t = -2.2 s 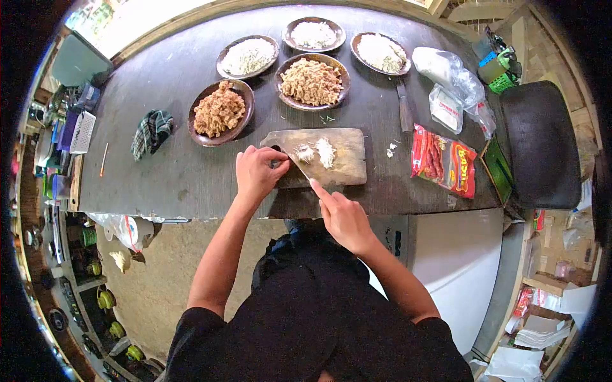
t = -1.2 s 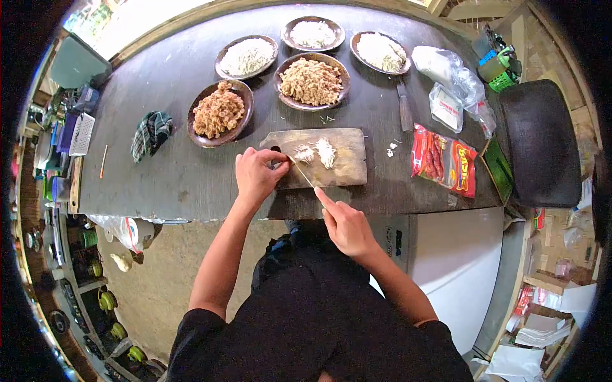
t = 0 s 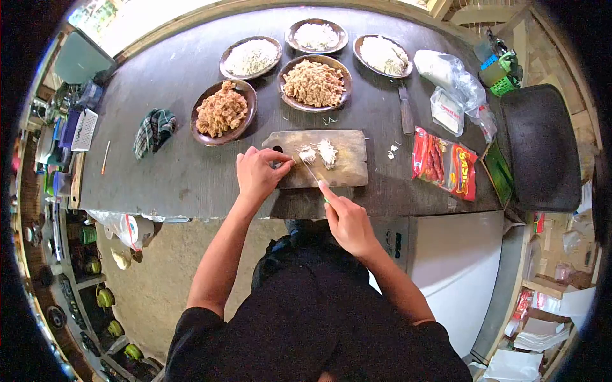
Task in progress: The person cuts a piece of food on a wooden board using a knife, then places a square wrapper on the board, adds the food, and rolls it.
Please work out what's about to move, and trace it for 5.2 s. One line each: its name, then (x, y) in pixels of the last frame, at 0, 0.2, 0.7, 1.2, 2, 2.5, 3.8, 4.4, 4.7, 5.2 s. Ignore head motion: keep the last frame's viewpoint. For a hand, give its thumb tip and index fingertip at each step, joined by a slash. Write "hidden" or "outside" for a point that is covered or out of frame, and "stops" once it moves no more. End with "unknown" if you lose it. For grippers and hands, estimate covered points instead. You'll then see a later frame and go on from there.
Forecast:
right hand: (326, 206)/(321, 180) (323, 210)/(316, 184) (323, 209)/(318, 182) (324, 206)/(318, 180) (322, 212)/(316, 185) (327, 208)/(322, 181) (325, 208)/(320, 182) (326, 202)/(327, 186) (320, 206)/(322, 194) (324, 210)/(318, 187)

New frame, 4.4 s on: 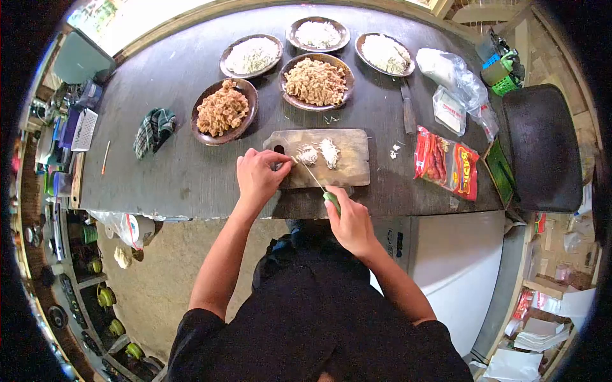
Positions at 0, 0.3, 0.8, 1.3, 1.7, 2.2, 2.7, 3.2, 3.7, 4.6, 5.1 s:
green-handled kitchen knife: (318, 181) (312, 183) (312, 181) (311, 179) (306, 176) (310, 180) (314, 181) (308, 178) stops
right hand: (328, 202)/(330, 185) (322, 206)/(324, 194) (326, 210)/(321, 187) (323, 205)/(318, 183) (322, 205)/(315, 182) (326, 208)/(318, 186) (329, 207)/(322, 185) (324, 206)/(317, 183) (320, 209)/(314, 185) stops

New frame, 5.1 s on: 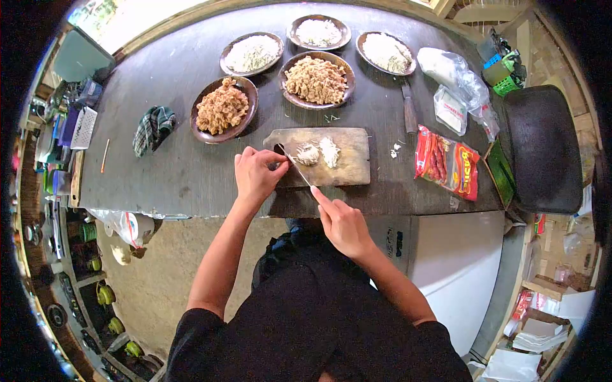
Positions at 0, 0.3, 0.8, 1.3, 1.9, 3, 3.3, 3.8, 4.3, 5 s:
green-handled kitchen knife: (306, 180) (309, 177) (305, 178) (305, 179) (309, 180) (302, 175) (319, 175) stops
small piece of white food: (289, 159) (290, 160) (289, 161) (289, 160) (289, 161) (289, 161) (290, 161) (305, 159) stops
left hand: (286, 165)/(281, 161) (286, 164)/(281, 163) (286, 164)/(281, 162) (285, 165)/(281, 162) (287, 166)/(281, 161) (285, 165)/(279, 161) (288, 166)/(284, 161) (303, 165)/(300, 160) stops
right hand: (320, 210)/(314, 185) (322, 205)/(316, 182) (320, 207)/(313, 183) (323, 210)/(316, 186) (324, 209)/(318, 185) (319, 205)/(312, 181) (332, 206)/(328, 183) (335, 215)/(332, 190) (330, 208)/(324, 184) (330, 213)/(326, 186)

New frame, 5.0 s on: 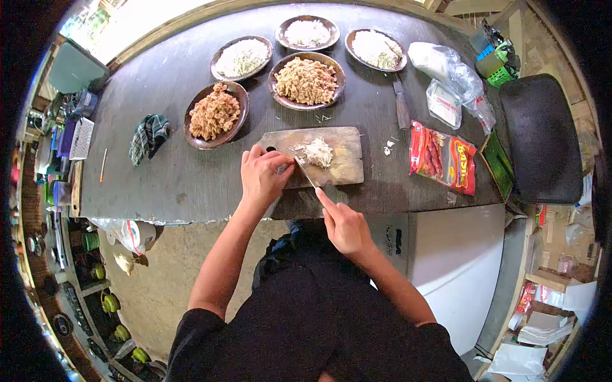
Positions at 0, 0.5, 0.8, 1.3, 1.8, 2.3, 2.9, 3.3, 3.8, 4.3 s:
right hand: (324, 214)/(318, 187) (328, 215)/(323, 189) (323, 210)/(318, 185) (327, 213)/(322, 188) (323, 209)/(318, 184) (311, 211)/(309, 185) (314, 210)/(311, 185) (322, 218)/(318, 191) (325, 213)/(319, 188) (323, 208)/(317, 183)

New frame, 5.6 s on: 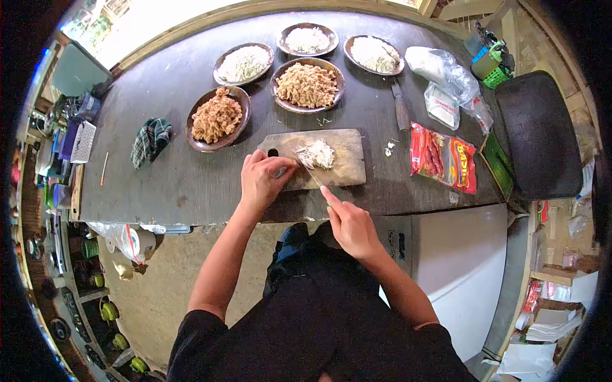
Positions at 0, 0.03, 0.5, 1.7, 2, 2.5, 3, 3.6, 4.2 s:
right hand: (329, 210)/(323, 184) (329, 212)/(323, 186) (326, 208)/(321, 182) (325, 207)/(319, 181) (324, 213)/(317, 186) (327, 215)/(320, 189) (331, 206)/(332, 189) (329, 203)/(333, 199) (323, 203)/(330, 202)

